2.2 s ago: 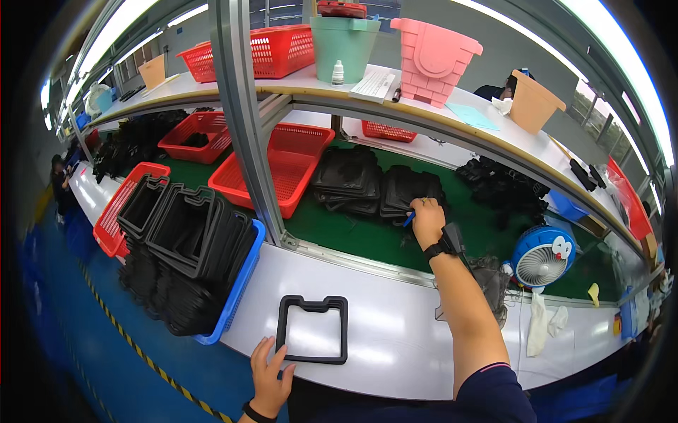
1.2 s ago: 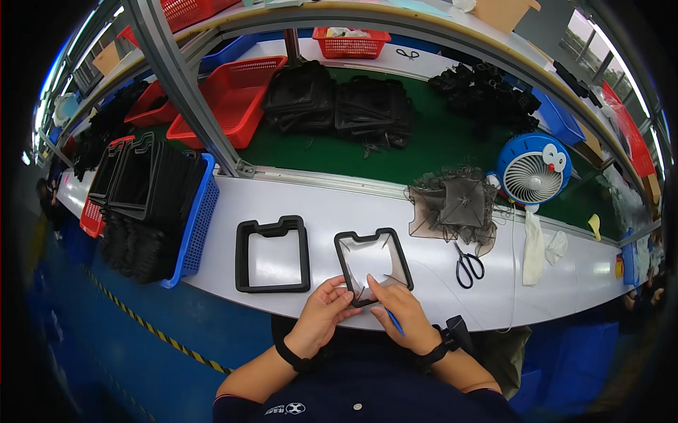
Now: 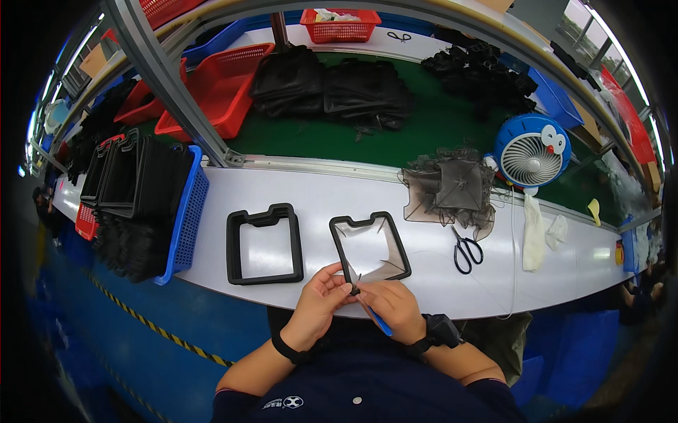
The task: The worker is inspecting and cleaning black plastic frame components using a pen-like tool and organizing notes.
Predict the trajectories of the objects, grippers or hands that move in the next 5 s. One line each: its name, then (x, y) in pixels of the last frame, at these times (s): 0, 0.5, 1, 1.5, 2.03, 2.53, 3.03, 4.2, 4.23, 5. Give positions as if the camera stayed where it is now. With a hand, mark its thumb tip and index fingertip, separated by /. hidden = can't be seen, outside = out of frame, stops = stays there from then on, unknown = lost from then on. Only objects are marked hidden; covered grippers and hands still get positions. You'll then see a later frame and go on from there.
blue pen-like tool with yellow tip: (379, 320) (396, 302) (382, 320) (487, 175) (421, 271) (481, 165) (415, 274) (372, 303) (372, 303) (484, 168)
black notched plastic frame: (370, 251) (363, 259) (368, 258) (361, 274) (355, 281) (357, 276) (373, 246) (360, 252) (360, 252) (349, 282)
translucent grey plastic film scrap: (372, 254) (362, 261) (369, 261) (367, 277) (357, 282) (360, 278) (365, 254) (360, 257) (360, 257) (441, 204)
left hand: (349, 285)/(348, 262) (342, 288)/(343, 268) (345, 288)/(344, 268) (324, 312)/(325, 283) (383, 322)/(377, 306) (386, 313)/(379, 299) (336, 279)/(338, 267) (334, 288)/(332, 276) (334, 288)/(332, 276) (299, 311)/(300, 302)
right hand: (368, 303)/(366, 296) (374, 297)/(374, 286) (363, 314)/(362, 304) (483, 171)/(486, 170) (410, 270)/(412, 265) (470, 167)/(475, 164) (393, 267)/(398, 259) (351, 301)/(352, 293) (351, 301)/(352, 293) (478, 163)/(481, 162)

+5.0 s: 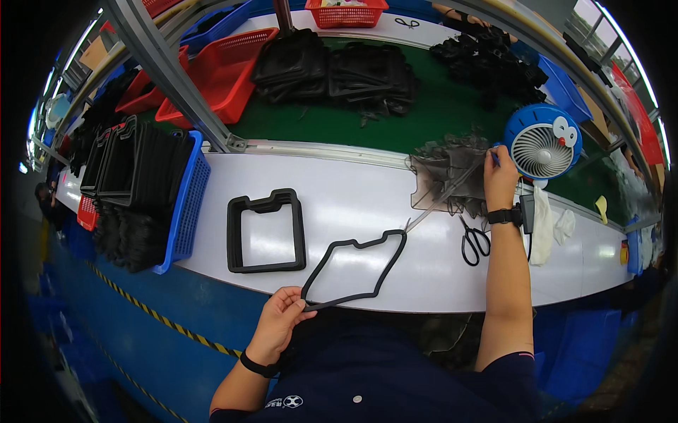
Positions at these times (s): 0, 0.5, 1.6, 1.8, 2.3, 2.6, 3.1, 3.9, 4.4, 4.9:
blue pen-like tool with yellow tip: (495, 158) (478, 185) (425, 277) (383, 255) (346, 189) (373, 99) (400, 134) (389, 282) (426, 251) (433, 266)
black notched plastic frame: (354, 271) (344, 275) (361, 263) (305, 246) (265, 230) stops
black notched plastic frame: hidden hidden hidden hidden hidden (366, 66) (376, 98) (367, 240) (364, 247) (369, 255)
left hand: (302, 300)/(303, 291) (311, 307)/(312, 296) (323, 290)/(321, 267) (263, 274)/(253, 252) (240, 256)/(230, 239) (238, 256)/(228, 238) (307, 295)/(310, 272) (339, 270)/(344, 265) (339, 279)/(342, 270) (340, 286)/(340, 264)
right hand: (489, 152)/(493, 151) (467, 175)/(468, 170) (397, 278)/(413, 271) (352, 257)/(370, 247) (325, 186)/(334, 179) (368, 98)/(369, 87) (396, 129)/(392, 121) (376, 280)/(379, 269) (411, 248)/(417, 240) (410, 269)/(415, 253)

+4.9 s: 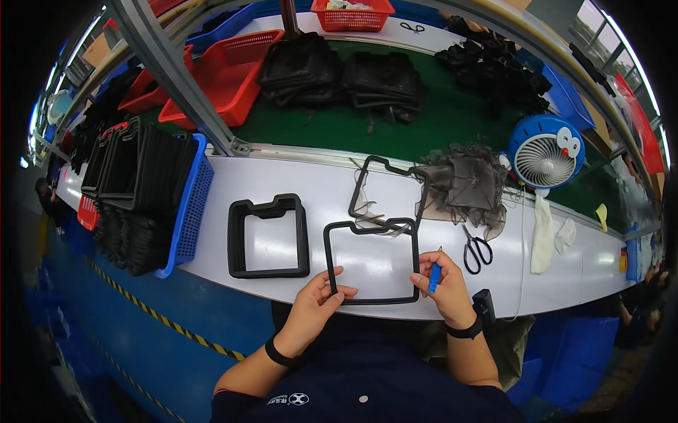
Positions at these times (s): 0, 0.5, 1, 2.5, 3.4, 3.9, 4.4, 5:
blue pen-like tool with yellow tip: (435, 274) (445, 282) (438, 294) (362, 232) (389, 299) (487, 179) (387, 268) (480, 157)
black notched plastic frame: (372, 262) (383, 268) (371, 291) (266, 236) stops
black notched plastic frame: (389, 196) (389, 196) (389, 196) (389, 196) (371, 262) (388, 278) (376, 277) (375, 279)
translucent grey plastic film scrap: (370, 206) (370, 206) (370, 206) (370, 206) (353, 280) (416, 222) (375, 252) (448, 179)
left hand: (342, 293)/(342, 271) (351, 301)/(349, 275) (334, 279)/(337, 269) (230, 261)/(213, 244) (346, 289)/(357, 272) (346, 285)/(353, 279) (343, 281)/(343, 277) (332, 290)/(332, 291)
right hand: (412, 277)/(418, 261) (422, 280)/(423, 265) (425, 290)/(425, 292) (349, 235)/(352, 218) (373, 300)/(372, 287) (475, 165)/(471, 170) (385, 270)/(376, 259) (469, 152)/(473, 152)

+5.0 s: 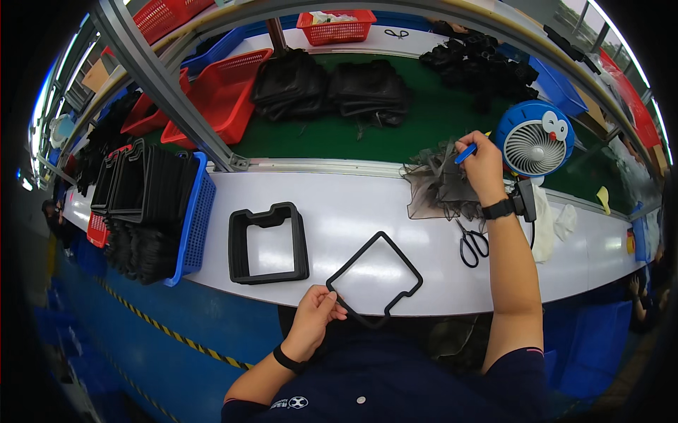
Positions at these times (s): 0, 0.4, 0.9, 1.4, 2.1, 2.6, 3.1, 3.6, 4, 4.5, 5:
blue pen-like tool with yellow tip: (467, 152) (469, 171) (457, 260) (418, 268) (432, 288) (430, 299) (430, 300) (444, 295) (450, 296) (445, 301) (417, 304)
black notched plastic frame: (375, 279) (375, 280) (375, 261) (375, 260) (382, 280) (385, 292) (384, 293) (385, 291) (385, 291) (383, 303) (347, 309)
left hand: (333, 292)/(334, 293) (337, 294)/(339, 284) (336, 301)/(340, 296) (348, 290)/(336, 262) (344, 274)/(337, 252) (350, 266)/(344, 256) (339, 258)/(338, 264) (334, 326)/(335, 326) (336, 330)/(339, 322) (344, 315)/(341, 309) (297, 290)/(294, 289)
right hand: (456, 148)/(460, 148) (472, 163)/(470, 157) (446, 250)/(447, 249) (407, 270)/(418, 262) (416, 294)/(423, 285) (419, 306)/(426, 294) (420, 304)/(427, 295) (432, 295)/(437, 293) (439, 290)/(447, 283) (426, 298)/(432, 287) (392, 298)/(392, 300)

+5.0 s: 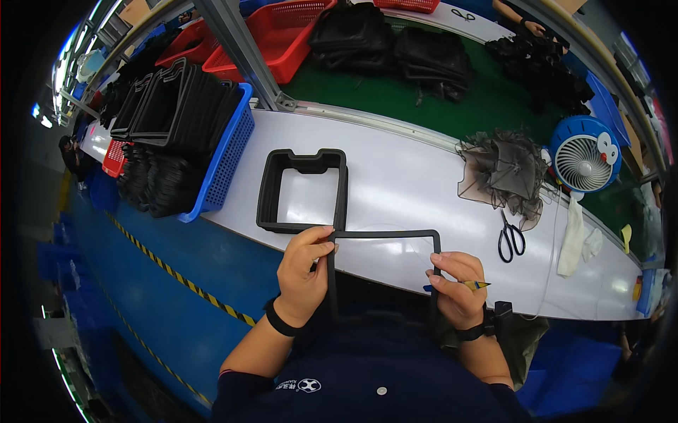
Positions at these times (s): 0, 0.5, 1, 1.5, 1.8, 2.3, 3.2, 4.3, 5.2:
blue pen-like tool with yellow tip: (456, 286) (413, 260) (362, 195) (373, 187) (411, 211) (408, 324) (445, 71) (406, 228) (442, 278)
black notched plastic frame: (383, 277) (340, 276) (304, 191) stops
black notched plastic frame: hidden hidden hidden hidden hidden hidden (441, 54) (430, 238) (410, 232)
left hand: (330, 246)/(330, 244) (291, 242)/(282, 233) (263, 222)/(257, 200) (269, 218)/(246, 194) (313, 239)/(312, 218) (360, 284)/(368, 263) (332, 294)/(343, 279) (392, 272)/(395, 250) (375, 249)/(380, 232)
right hand: (429, 275)/(433, 277) (388, 256)/(389, 245) (342, 205)/(353, 177) (359, 195)/(370, 178) (403, 230)/(403, 190) (403, 324)/(411, 311) (436, 73)/(437, 67) (393, 235)/(393, 219) (419, 286)/(427, 278)

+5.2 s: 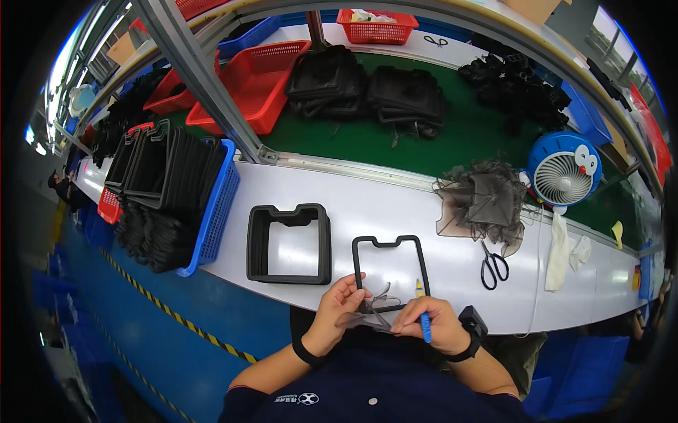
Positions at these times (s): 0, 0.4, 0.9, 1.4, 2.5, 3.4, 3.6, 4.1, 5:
blue pen-like tool with yellow tip: (424, 316) (544, 182) (494, 259) (429, 283) (466, 296) (444, 295) (448, 293) (445, 292) (442, 296)
black notched plastic frame: (392, 275) (390, 276) (378, 289) (372, 289) (395, 323) (393, 285) (398, 283) (398, 286) (390, 294)
translucent grey plastic film scrap: (373, 314) (513, 201) hidden hidden hidden hidden hidden hidden hidden
left hand: (361, 292)/(364, 275) (360, 297)/(362, 281) (374, 308)/(383, 293) (332, 318)/(333, 316) (352, 310)/(352, 299) (390, 320)/(384, 316) (390, 320)/(380, 316) (355, 314)/(368, 306) (361, 309)/(356, 276)
right hand: (403, 325)/(409, 318) (535, 176)/(537, 172) (476, 248)/(476, 243) (415, 283)/(421, 281) (430, 308)/(443, 306) (424, 300)/(431, 289) (426, 299)/(434, 287) (424, 301)/(431, 288) (421, 303)/(424, 292)

